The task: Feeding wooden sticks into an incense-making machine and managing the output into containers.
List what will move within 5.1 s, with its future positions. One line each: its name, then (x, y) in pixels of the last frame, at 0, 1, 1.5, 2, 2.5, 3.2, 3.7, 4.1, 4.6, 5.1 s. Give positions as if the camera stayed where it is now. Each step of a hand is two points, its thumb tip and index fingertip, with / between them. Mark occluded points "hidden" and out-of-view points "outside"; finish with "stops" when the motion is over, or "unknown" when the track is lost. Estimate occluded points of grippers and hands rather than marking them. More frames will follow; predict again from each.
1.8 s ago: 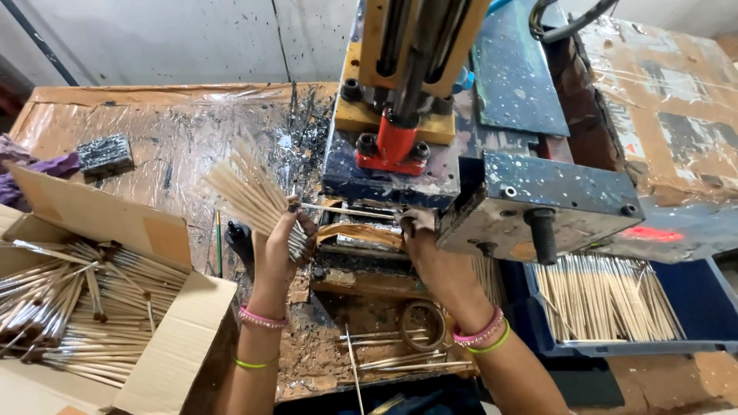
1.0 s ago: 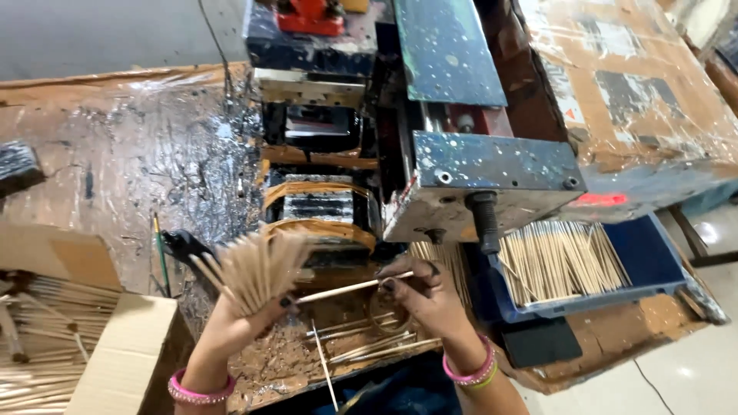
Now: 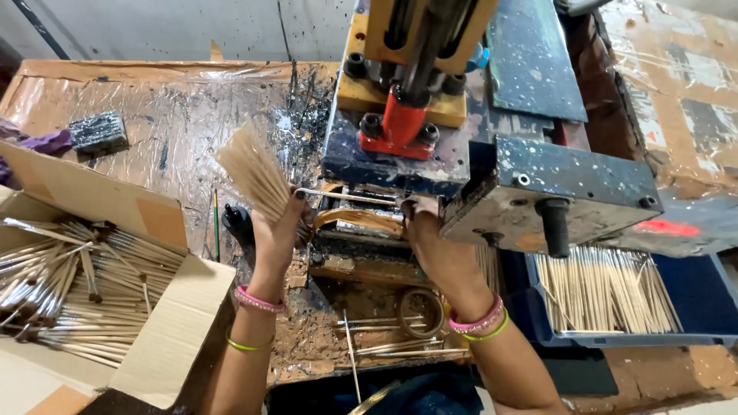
bundle of wooden paintbrushes: (259, 179) (224, 210) (260, 161) (254, 167) (207, 275) (207, 354) (231, 288) (359, 310) (248, 159) (256, 159)
wooden paintbrush: hidden (346, 236) (354, 216) (361, 198) (355, 257) (376, 297) (445, 263) hidden hidden hidden
wooden paintbrush: hidden hidden hidden hidden hidden hidden hidden (408, 304) (352, 195) (353, 210)
left hand: (298, 198)/(298, 197) (287, 222)/(288, 219) (305, 182)/(307, 174) (304, 183)/(305, 180) (289, 258)/(281, 255) (303, 305)/(290, 298) (299, 292)/(293, 270) (351, 328)/(357, 320) (296, 185)/(298, 175) (302, 181)/(304, 175)
right hand: (415, 218)/(415, 208) (415, 250)/(405, 239) (420, 227)/(418, 214) (417, 227)/(431, 233) (420, 263)/(413, 247) (441, 288)/(440, 282) (494, 282)/(499, 284) (431, 301)/(426, 278) (414, 227)/(392, 197) (419, 242)/(425, 234)

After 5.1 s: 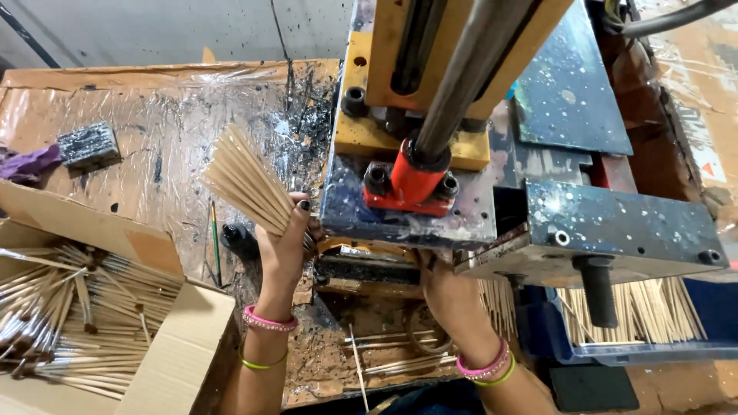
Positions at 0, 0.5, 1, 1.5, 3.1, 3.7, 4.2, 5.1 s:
bundle of wooden paintbrushes: (251, 184) (241, 224) (365, 319) (246, 176) (272, 243) hidden hidden (269, 163)
wooden paintbrush: (357, 236) (359, 254) hidden hidden hidden hidden hidden hidden
wooden paintbrush: hidden hidden (419, 332) (354, 220) hidden hidden hidden hidden
wooden paintbrush: hidden hidden hidden hidden (377, 283) hidden hidden (373, 208)
left hand: (302, 206)/(304, 198) (289, 241)/(281, 220) (350, 347)/(361, 329) (296, 206)/(299, 195) (313, 267)/(311, 253) (430, 201)/(440, 207) unknown
right hand: (429, 263)/(435, 254) (435, 267)/(432, 255) (457, 329)/(450, 304) (430, 253)/(408, 227) (436, 302)/(428, 289) unknown

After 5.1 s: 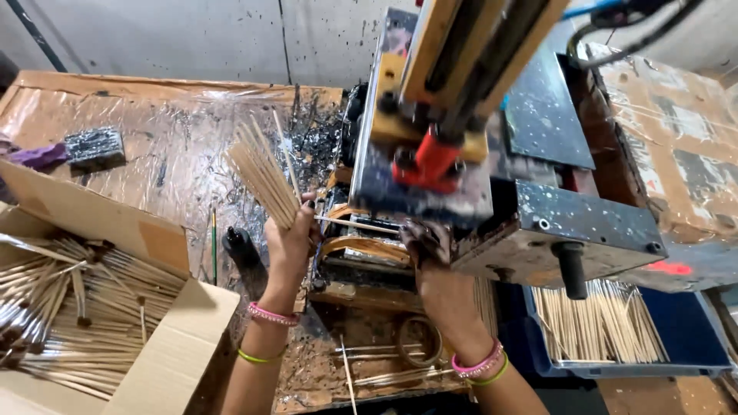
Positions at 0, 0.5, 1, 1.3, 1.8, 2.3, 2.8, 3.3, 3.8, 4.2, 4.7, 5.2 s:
bundle of wooden paintbrushes: (265, 175) (275, 180) (219, 290) (355, 324) (271, 176) (275, 183) (258, 299) (255, 214) (280, 179) (270, 198) (229, 334) (241, 223)
wooden paintbrush: (360, 225) (372, 225) (497, 303) hidden hidden hidden hidden hidden hidden hidden hidden hidden
wooden paintbrush: hidden hidden hidden (414, 325) (362, 227) (372, 226) (491, 302) hidden hidden hidden hidden hidden
wooden paintbrush: hidden hidden hidden hidden hidden hidden hidden (355, 258) (357, 238) (359, 223) (496, 316) hidden
left hand: (308, 207)/(313, 199) (315, 208)/(322, 204) (267, 306)/(267, 300) (333, 332)/(336, 321) (313, 212)/(317, 201) (317, 211)/(324, 205) (299, 323)/(306, 324) (299, 241)/(302, 236) (317, 212)/(323, 206) (306, 229)/(308, 235) (270, 337)/(273, 338) (295, 240)/(298, 237)
right hand: (425, 258)/(407, 230) (430, 250)/(434, 242) (496, 320)/(502, 303) (450, 328)/(446, 312) (425, 265)/(405, 238) (430, 252)/(430, 239) (492, 326)/(501, 312) (415, 288)/(405, 272) (427, 266)/(418, 244) (423, 248)/(428, 238) (484, 331)/(492, 322) (418, 282)/(401, 265)

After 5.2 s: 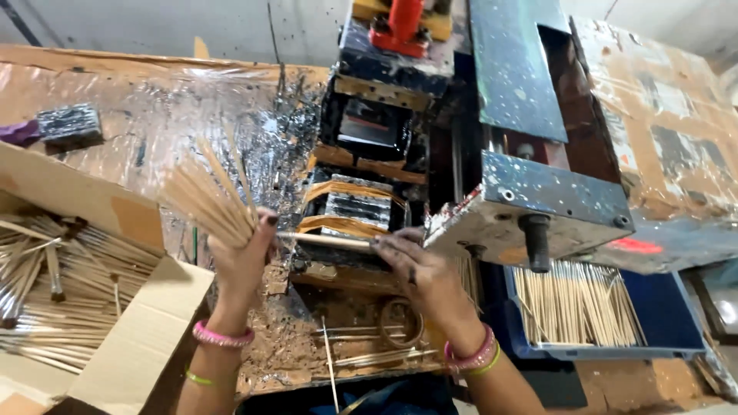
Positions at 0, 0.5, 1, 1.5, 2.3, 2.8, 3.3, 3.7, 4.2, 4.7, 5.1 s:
bundle of wooden paintbrushes: (213, 202) (246, 150) (221, 215) (345, 318) (258, 147) (222, 205) (330, 306) (231, 164) (239, 161) (208, 289) (317, 295)
wooden paintbrush: (326, 240) (349, 207) (350, 239) hidden hidden hidden hidden hidden hidden hidden hidden
wooden paintbrush: hidden hidden hidden (394, 313) (346, 209) (346, 251) hidden hidden hidden hidden hidden
wooden paintbrush: hidden hidden hidden hidden hidden hidden (399, 302) (334, 204) (403, 247) (466, 285) hidden
left hand: (271, 219)/(273, 217) (292, 180)/(299, 175) (266, 221)/(271, 219) (328, 323)/(333, 305) (293, 179)/(300, 186) (258, 220)/(261, 205) (328, 314)/(331, 304) (273, 189)/(279, 187) (282, 185)/(291, 180) (237, 308)/(239, 303) (314, 309)/(319, 302)
right hand: (395, 260)/(377, 243) (401, 231)/(404, 226) (420, 264)/(417, 249) (428, 318)/(432, 292) (397, 232)/(398, 227) (415, 272)/(412, 261) (433, 305)/(433, 283) (393, 246)/(373, 213) (397, 226)/(410, 218) (466, 302)/(469, 292) (403, 305)/(401, 300)

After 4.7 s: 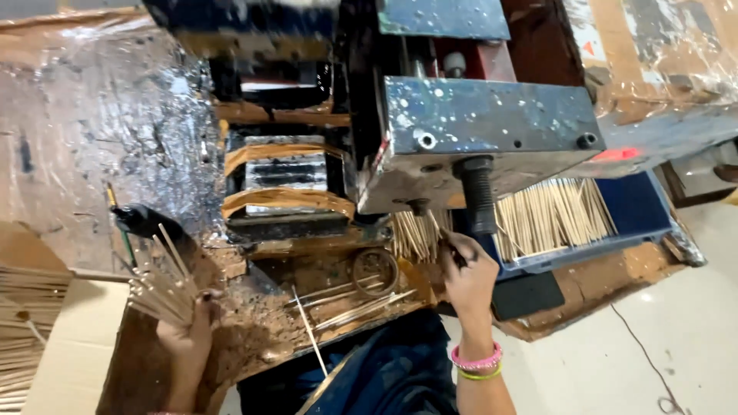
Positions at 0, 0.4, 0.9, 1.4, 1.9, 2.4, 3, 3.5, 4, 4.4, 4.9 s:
bundle of wooden paintbrushes: (164, 290) (279, 276) (131, 149) (138, 157) (132, 274) (124, 203) (131, 143) (116, 236) (304, 284) (128, 147) (142, 142)
wooden paintbrush: hidden (341, 270) (270, 177) (279, 172) (439, 232) hidden hidden hidden hidden hidden hidden
wooden paintbrush: hidden hidden hidden hidden hidden (272, 232) (288, 230) (301, 228) hidden hidden hidden
wooden paintbrush: hidden hidden hidden hidden hidden hidden hidden hidden (359, 271) (258, 180) (342, 204)
left hand: (204, 301)/(205, 295) (279, 291)/(283, 282) (202, 163)/(208, 148) (201, 168)/(213, 155) (200, 269)/(203, 260) (196, 217)/(208, 210) (197, 164)/(211, 152) (165, 228)/(179, 210) (293, 292)/(299, 280) (189, 176)/(198, 199) (195, 162)/(207, 181)
right hand: (440, 247)/(442, 235) (372, 268)/(368, 263) (340, 195)/(325, 172) (353, 189)/(359, 175) (436, 244)/(441, 230) (340, 243)/(332, 237) (346, 201)/(342, 183) (377, 236)/(371, 225) (386, 269)/(382, 255) (338, 210)/(322, 194) (355, 198)/(342, 169)

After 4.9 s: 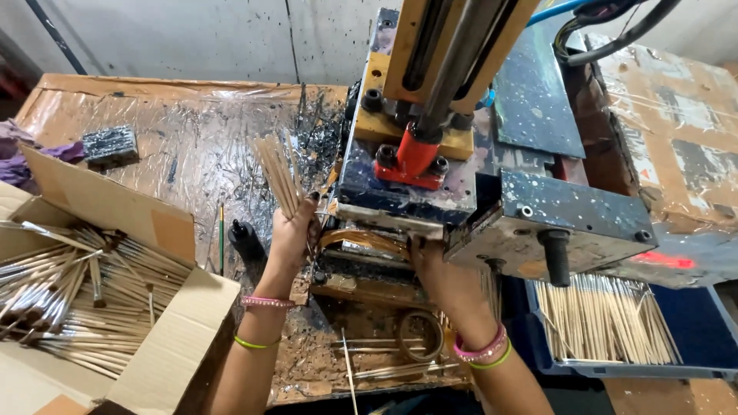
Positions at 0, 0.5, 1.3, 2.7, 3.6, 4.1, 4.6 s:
bundle of wooden paintbrushes: (279, 179) (250, 282) (252, 186) (345, 309) (278, 187) (234, 275) (307, 263)
wooden paintbrush: (415, 256) (480, 291) hidden hidden hidden hidden hidden
wooden paintbrush: hidden hidden hidden (396, 319) (453, 307) (485, 300) hidden
left hand: (308, 200)/(312, 216) (265, 299)/(270, 297) (293, 209)/(299, 227) (338, 325)/(341, 323) (309, 209)/(317, 225) (270, 298)/(274, 293) (316, 298)/(318, 306)
right hand: (423, 255)/(417, 230) (470, 305)/(474, 289) (409, 257)/(394, 240) (433, 321)/(428, 311) (418, 250)/(424, 253) (490, 326)/(496, 313) (424, 311)/(423, 303)

